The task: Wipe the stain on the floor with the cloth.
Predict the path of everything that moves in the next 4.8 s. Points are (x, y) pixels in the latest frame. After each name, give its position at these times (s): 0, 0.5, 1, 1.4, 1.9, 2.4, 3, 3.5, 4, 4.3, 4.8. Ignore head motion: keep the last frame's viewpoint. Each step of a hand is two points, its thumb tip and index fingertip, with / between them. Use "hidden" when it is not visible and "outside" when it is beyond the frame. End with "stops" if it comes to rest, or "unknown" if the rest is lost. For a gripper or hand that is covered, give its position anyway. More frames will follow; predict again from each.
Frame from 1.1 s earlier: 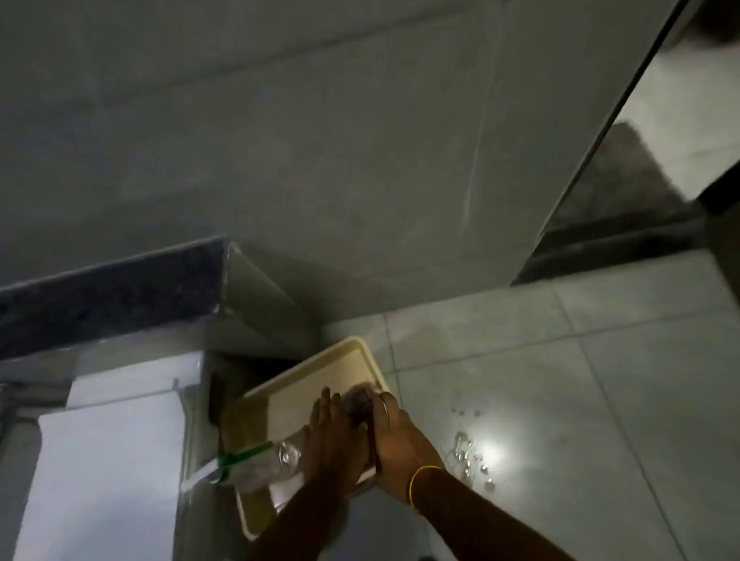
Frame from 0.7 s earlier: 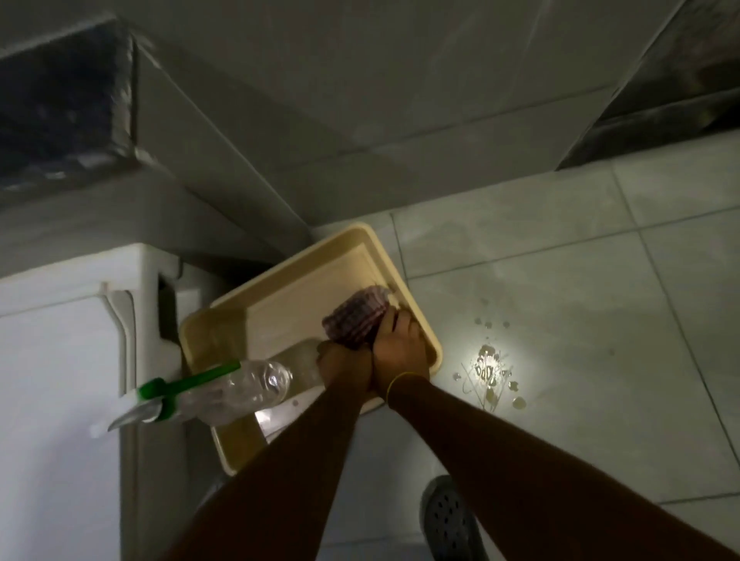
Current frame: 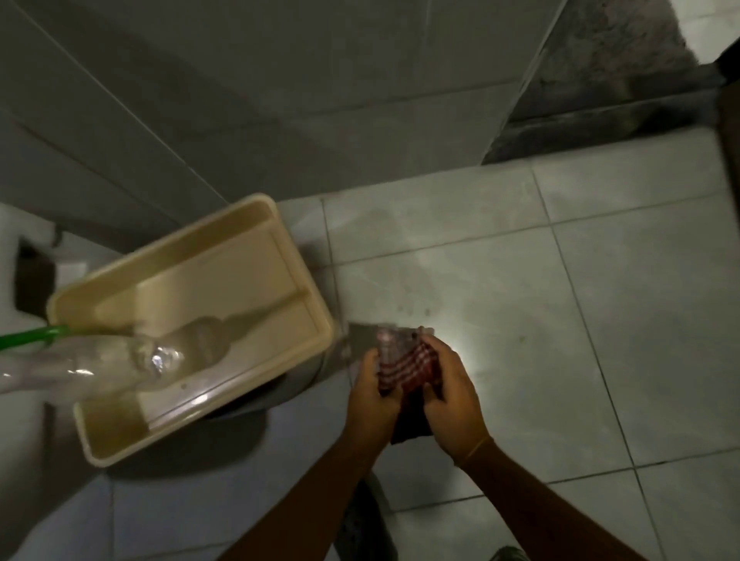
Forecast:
red checkered cloth: (407, 372) (434, 399) (431, 376) (399, 389) (453, 393) (405, 401) (393, 343) (458, 366) (412, 411) (457, 353) (432, 427)
left hand: (405, 384)/(398, 356) (391, 419)/(370, 392) (390, 417)/(361, 390) (386, 417)/(359, 389) (391, 420)/(359, 391) (391, 421)/(360, 391) (392, 421)/(359, 390) (394, 422)/(359, 390) (393, 422)/(358, 390) stops
right hand: (432, 392)/(426, 346) (413, 425)/(427, 392) (410, 406)/(422, 373) (380, 413)/(385, 380) (435, 419)/(442, 385) (399, 437)/(401, 401) (377, 372)/(383, 340) (437, 386)/(447, 354) (413, 443)/(409, 407) (434, 370)/(449, 341) (430, 453)/(427, 415)

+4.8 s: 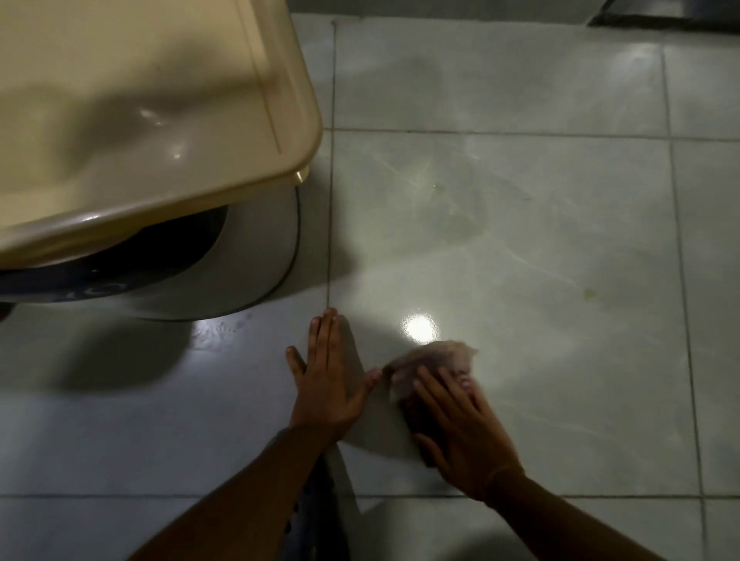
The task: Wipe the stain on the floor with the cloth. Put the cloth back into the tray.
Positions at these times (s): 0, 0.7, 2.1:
red checkered cloth: (435, 391) (407, 330) (164, 65)
left hand: (378, 365)/(334, 315) (402, 352)/(387, 346) (141, 113)/(111, 23)
right hand: (426, 426)/(431, 373) (400, 375)/(417, 343) (213, 129)/(223, 59)

